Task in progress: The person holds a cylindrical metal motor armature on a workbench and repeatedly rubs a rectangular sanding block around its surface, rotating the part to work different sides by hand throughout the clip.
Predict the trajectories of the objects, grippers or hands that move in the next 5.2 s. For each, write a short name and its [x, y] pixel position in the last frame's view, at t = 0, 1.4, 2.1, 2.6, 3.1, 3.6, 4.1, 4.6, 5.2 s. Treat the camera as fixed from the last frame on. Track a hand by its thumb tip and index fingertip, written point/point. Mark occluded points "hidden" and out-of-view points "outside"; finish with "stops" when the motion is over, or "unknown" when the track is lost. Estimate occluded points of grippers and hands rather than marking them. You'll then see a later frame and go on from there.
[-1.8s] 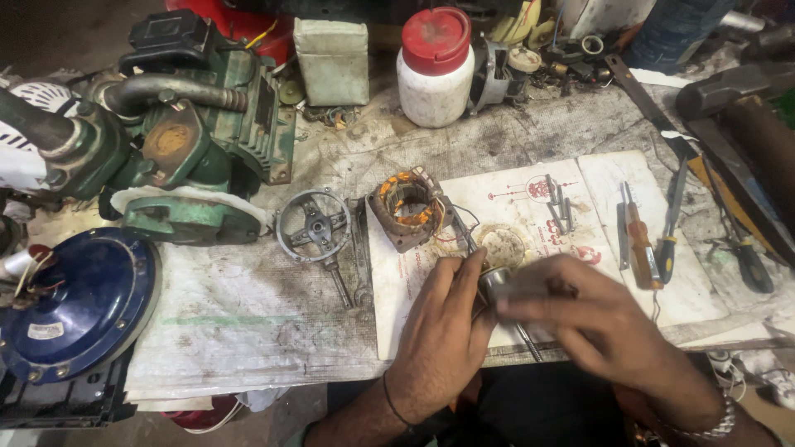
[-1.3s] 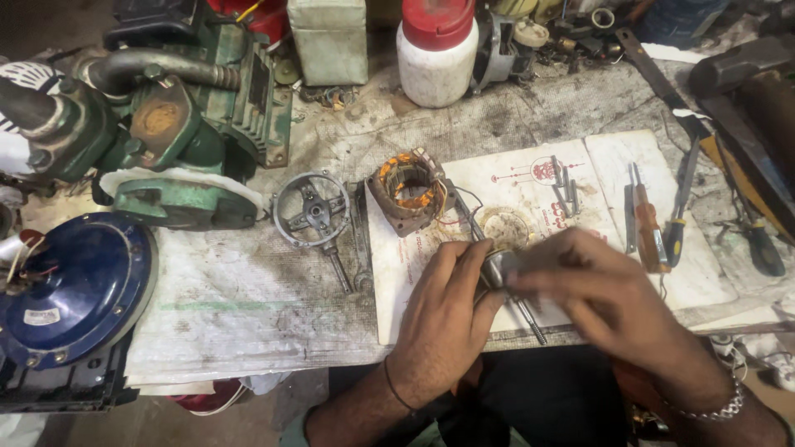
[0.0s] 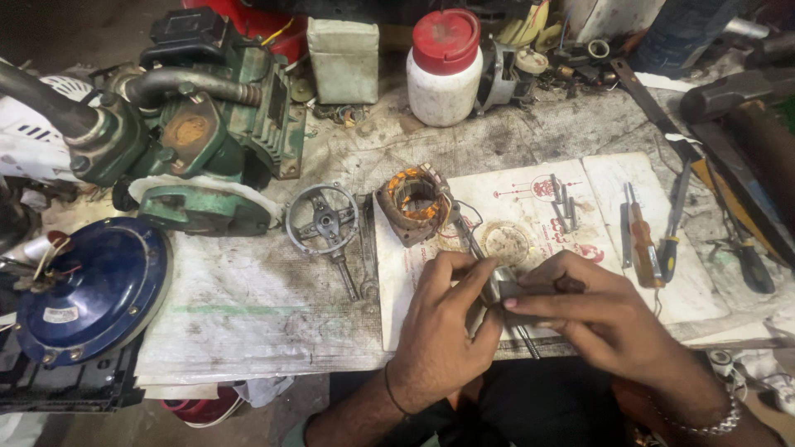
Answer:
rectangular sanding block: [529, 294] [534, 273] [534, 274] [533, 272] [530, 285] [532, 284] [533, 280] [542, 269] [534, 285]
right hand: [550, 319]/[514, 302] [561, 293]/[520, 267] [539, 292]/[516, 259] [559, 296]/[517, 264] [573, 307]/[518, 284] [552, 302]/[514, 277] [554, 297]/[517, 278] [546, 280]/[535, 257] [539, 301]/[518, 279]

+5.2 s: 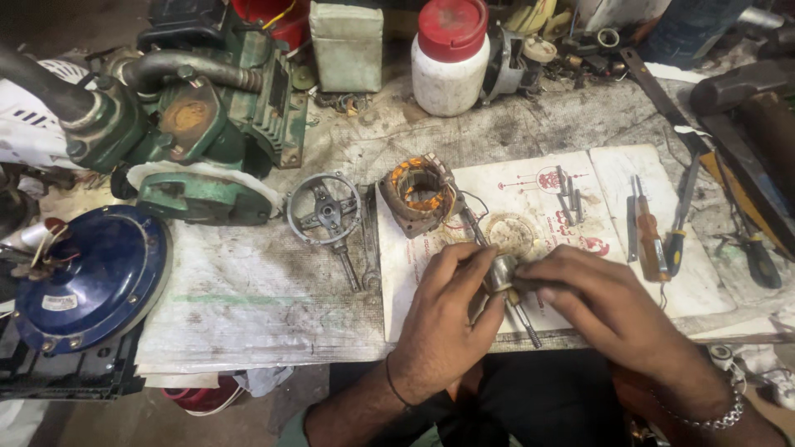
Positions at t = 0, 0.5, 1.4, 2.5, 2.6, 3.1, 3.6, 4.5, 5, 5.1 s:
rectangular sanding block: [537, 278] [541, 268] [537, 274] [535, 279] [534, 268] [532, 265] [532, 261] [520, 287] [514, 279] [514, 275]
right hand: [541, 294]/[520, 272] [543, 285]/[525, 263] [540, 293]/[521, 260] [543, 299]/[515, 263] [547, 282]/[526, 251] [550, 277]/[530, 249] [549, 277]/[532, 247] [536, 303]/[506, 263] [524, 297]/[500, 260] [527, 298]/[503, 259]

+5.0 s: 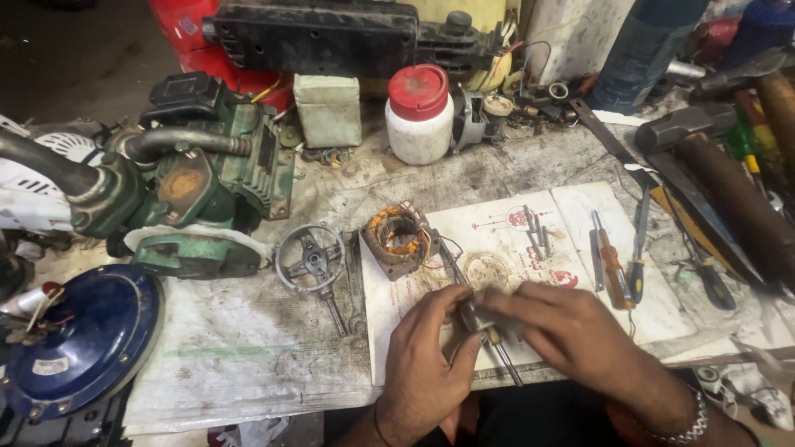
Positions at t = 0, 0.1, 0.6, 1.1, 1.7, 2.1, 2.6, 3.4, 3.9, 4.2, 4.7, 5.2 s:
rectangular sanding block: [501, 313] [499, 309] [507, 323] [504, 323] [501, 302] [508, 328] [504, 319] [503, 317] [508, 333] [505, 322] [500, 315] [498, 312]
left hand: [477, 339]/[464, 287] [477, 339]/[464, 287] [478, 339]/[467, 287] [479, 338]/[464, 283] [479, 338]/[458, 283] [476, 338]/[450, 273] [479, 338]/[454, 273] [484, 338]/[466, 281] stops
right hand: [512, 330]/[485, 295] [515, 331]/[487, 294] [524, 333]/[488, 295] [521, 333]/[486, 297] [518, 316]/[494, 281] [526, 334]/[483, 310] [524, 329]/[489, 297] [518, 330]/[491, 293] [525, 339]/[487, 306] [515, 333]/[485, 297] [518, 331]/[485, 293] [520, 330]/[487, 287]

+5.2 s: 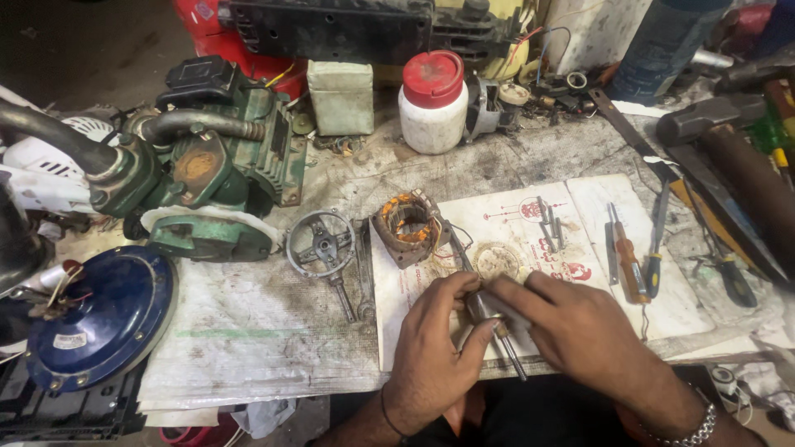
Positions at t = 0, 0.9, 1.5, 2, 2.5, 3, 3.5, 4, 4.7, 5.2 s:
metal motor armature with shaft: [482, 307] [487, 303] [491, 304] [494, 303] [497, 302] [496, 302] [499, 301] [489, 304] [481, 306] [482, 307]
rectangular sanding block: [507, 305] [511, 306] [515, 303] [517, 300] [522, 302] [522, 306] [536, 292] [518, 313] [509, 326] [512, 325]
right hand: [529, 324]/[497, 280] [532, 322]/[505, 283] [541, 323]/[505, 276] [541, 317]/[511, 275] [541, 319]/[509, 273] [542, 316]/[510, 279] [554, 302]/[521, 265] [550, 327]/[499, 286] [531, 328]/[489, 294] [538, 332]/[493, 295]

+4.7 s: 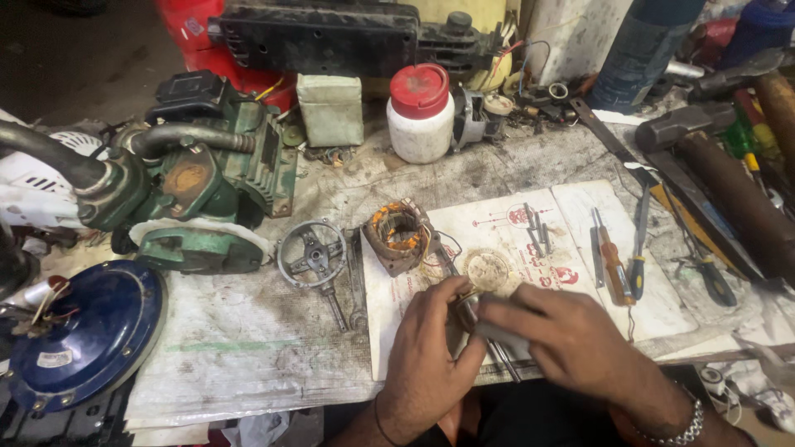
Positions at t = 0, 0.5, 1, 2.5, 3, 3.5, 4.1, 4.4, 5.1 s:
rectangular sanding block: [502, 332] [504, 331] [506, 322] [504, 318] [507, 326] [508, 325] [501, 310] [501, 309] [505, 322]
right hand: [523, 334]/[480, 301] [530, 337]/[484, 301] [531, 332]/[485, 297] [534, 329]/[483, 292] [536, 336]/[486, 300] [538, 335]/[490, 298] [532, 327]/[489, 286] [532, 328]/[487, 287] [532, 337]/[487, 299]

